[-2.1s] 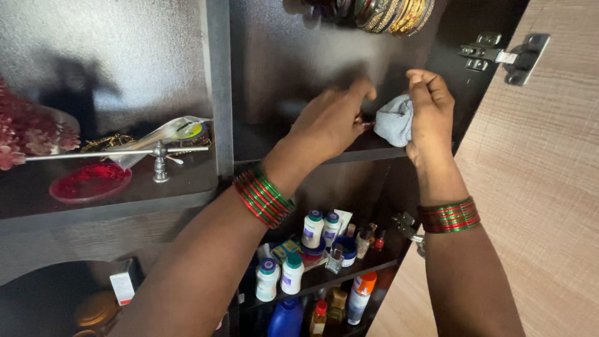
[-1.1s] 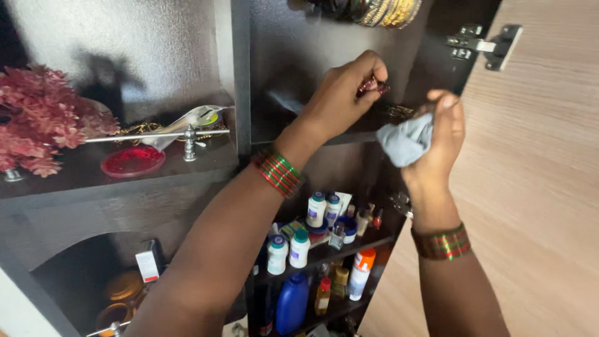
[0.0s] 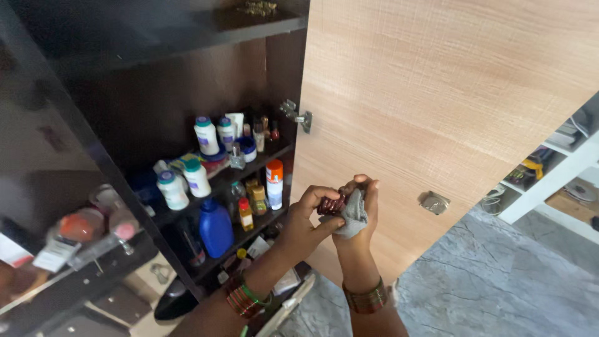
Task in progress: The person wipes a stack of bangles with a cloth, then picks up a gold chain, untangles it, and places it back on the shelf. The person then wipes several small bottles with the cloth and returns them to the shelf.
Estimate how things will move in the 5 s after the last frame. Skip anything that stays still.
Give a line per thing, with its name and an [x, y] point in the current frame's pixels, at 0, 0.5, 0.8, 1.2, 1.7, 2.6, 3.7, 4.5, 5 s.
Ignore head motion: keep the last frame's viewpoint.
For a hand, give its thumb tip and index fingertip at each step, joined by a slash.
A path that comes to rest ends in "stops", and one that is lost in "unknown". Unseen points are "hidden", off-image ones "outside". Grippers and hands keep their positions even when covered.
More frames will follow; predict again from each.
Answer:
grey cloth: [351, 215] [375, 209] [375, 200] [388, 199] [366, 205] [323, 212] [350, 212] [389, 230] [371, 246]
stack of maroon bangles: [330, 205] [354, 192] [353, 188] [355, 197] [349, 222] [306, 234] [321, 236] [340, 229] [338, 229]
left hand: [342, 221]/[335, 197] [359, 196]/[354, 181] [356, 196]/[349, 180] [365, 202]/[355, 179] [358, 230]/[354, 190] [314, 246]/[323, 200] [323, 248]/[335, 199] [328, 225]/[332, 195] [318, 217]/[325, 185]
right hand: [380, 184]/[359, 181] [365, 205]/[371, 184] [370, 199]/[376, 176] [375, 200]/[384, 182] [352, 204]/[354, 187] [315, 207]/[307, 191] [338, 209]/[337, 189] [372, 224]/[390, 203] [356, 238]/[361, 229]

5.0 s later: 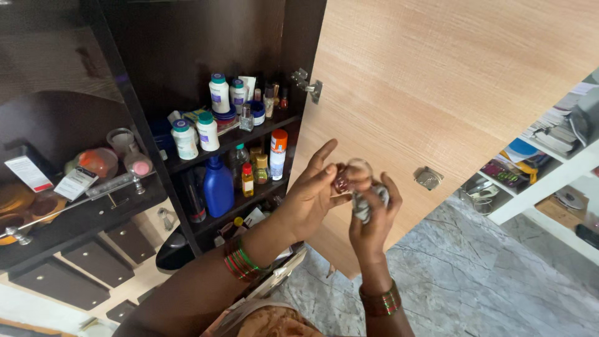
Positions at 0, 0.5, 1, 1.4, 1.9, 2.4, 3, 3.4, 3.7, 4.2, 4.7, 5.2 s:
grey cloth: [371, 202] [385, 220] [368, 219] [367, 216] [343, 196] [370, 189] [376, 193] [388, 189] [376, 199] [366, 199] [366, 194] [350, 197]
stack of maroon bangles: [343, 182] [358, 212] [345, 201] [335, 185] [334, 180] [334, 176] [352, 185] [372, 197] [367, 205] [354, 198] [337, 174] [335, 187]
left hand: [327, 166]/[334, 144] [363, 229]/[386, 202] [354, 221]/[375, 176] [334, 176]/[351, 166] [348, 187]/[356, 177] [335, 170]/[351, 163] [355, 199]/[346, 181] [359, 208]/[362, 188] [362, 238]/[386, 176] [361, 215]/[372, 182] [339, 171]/[346, 168] [346, 184]/[339, 199]
right hand: [358, 196]/[364, 185] [381, 213]/[372, 199] [359, 221]/[360, 187] [357, 212]/[364, 180] [329, 193]/[340, 182] [355, 193]/[373, 175] [366, 192]/[370, 176] [370, 191]/[379, 174] [362, 195]/[358, 180] [360, 193]/[353, 177] [354, 191]/[360, 160] [324, 209]/[329, 167]

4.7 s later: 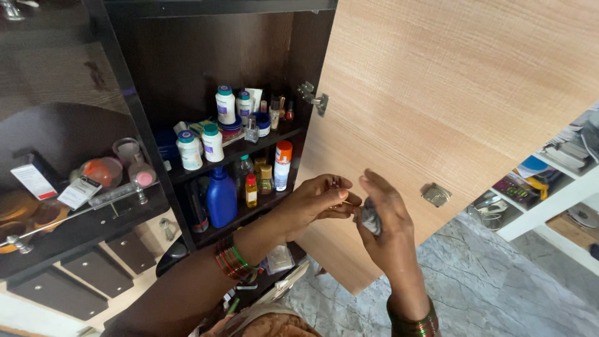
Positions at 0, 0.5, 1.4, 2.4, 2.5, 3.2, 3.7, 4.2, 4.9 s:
grey cloth: [370, 217] [354, 220] [350, 231] [355, 235] [355, 236] [375, 231] [370, 248] [411, 243] [403, 234]
stack of maroon bangles: [341, 195] [338, 208] [337, 210] [339, 215] [338, 214] [360, 218] [353, 240] [360, 229] [380, 233]
left hand: [342, 192]/[350, 188] [350, 206]/[343, 220] [350, 219]/[353, 211] [353, 224]/[354, 224] [354, 221]/[357, 219] [349, 258]/[352, 173] [355, 255]/[372, 229] [363, 257]/[375, 214] [384, 256]/[397, 213]
right hand: [358, 214]/[365, 183] [326, 231]/[333, 188] [328, 231]/[333, 193] [335, 237]/[337, 203] [334, 236]/[335, 203] [346, 236]/[350, 202] [345, 251]/[346, 229] [411, 247]/[443, 223] [395, 240]/[414, 208]

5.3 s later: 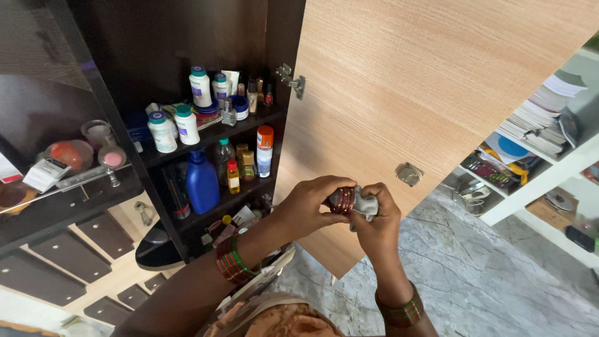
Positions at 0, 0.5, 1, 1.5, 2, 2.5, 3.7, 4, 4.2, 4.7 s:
grey cloth: [365, 206] [355, 219] [332, 199] [350, 214] [383, 191] [325, 184] [156, 189] [188, 166] [216, 135] [243, 98]
stack of maroon bangles: [343, 199] [352, 205] [345, 199] [344, 206] [321, 193] [288, 187] [154, 179] [178, 154] [200, 130] [193, 55]
left hand: [347, 221]/[355, 183] [353, 221]/[360, 187] [349, 222]/[352, 190] [342, 232]/[353, 193] [322, 207]/[332, 192] [291, 209]/[299, 184] [165, 200]/[186, 183] [179, 169]/[201, 156] [179, 121]/[211, 132] [211, 69]/[239, 51]
right hand: [353, 209]/[362, 195] [356, 215]/[346, 204] [342, 222]/[346, 206] [348, 229]/[341, 210] [383, 207]/[379, 184] [325, 202]/[325, 183] [141, 198]/[128, 156] [171, 176]/[162, 133] [185, 148]/[188, 106] [234, 89]/[231, 63]

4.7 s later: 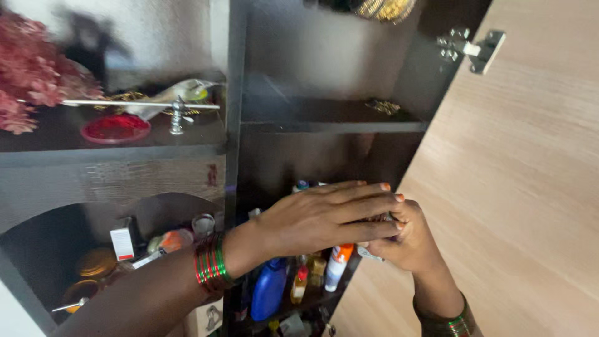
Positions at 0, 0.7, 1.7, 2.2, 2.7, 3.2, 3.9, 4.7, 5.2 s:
grey cloth: [372, 249] [364, 137] [350, 108] [346, 108] [318, 80] [329, 86] [346, 115] [348, 123] [348, 158]
stack of maroon bangles: [339, 210] [364, 102] outside outside outside [305, 26] [326, 67] [340, 84] [327, 124]
left hand: [360, 234]/[399, 228] [348, 129]/[382, 86] outside outside outside [315, 32]/outside [337, 71]/[331, 48] [324, 130]/[346, 59] [331, 154]/[351, 94]
right hand: [364, 239]/[362, 209] [356, 116]/[337, 104] [338, 82]/[330, 73] [326, 91]/[319, 63] [298, 70]/outside [322, 62]/[329, 42] [338, 97]/[334, 73] [337, 91]/[327, 91] [331, 132]/[322, 127]

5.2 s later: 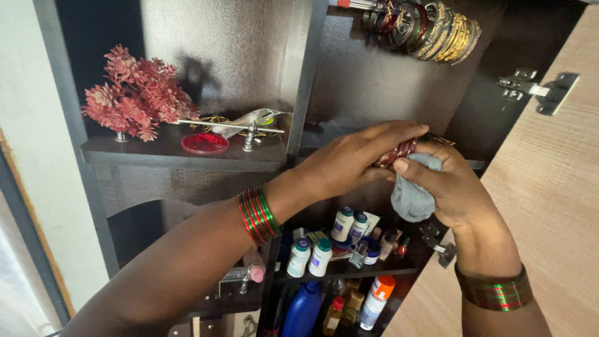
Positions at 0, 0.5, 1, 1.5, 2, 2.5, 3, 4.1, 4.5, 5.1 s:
grey cloth: [414, 190] [416, 208] [422, 216] [417, 211] [427, 197] [417, 199] [426, 180] [379, 123] stops
stack of maroon bangles: [396, 153] [413, 168] [413, 164] [396, 151] [399, 175] [394, 181] [411, 168] [381, 34] outside outside
left hand: [397, 183]/[426, 125] [400, 184]/[428, 146] [413, 190]/[428, 139] [415, 171]/[422, 128] [410, 193]/[419, 172] [428, 198]/[427, 174] [411, 147]/[408, 142] [388, 50]/[378, 53] [368, 5]/[358, 4] outside
right hand: [399, 161]/[388, 156] [394, 187]/[391, 180] [418, 179]/[394, 172] [410, 178]/[399, 155] [399, 194]/[402, 151] [390, 193]/[394, 157] [393, 180]/[412, 137] [364, 108]/[382, 65] [364, 108]/[359, 98] [363, 108]/[361, 95]

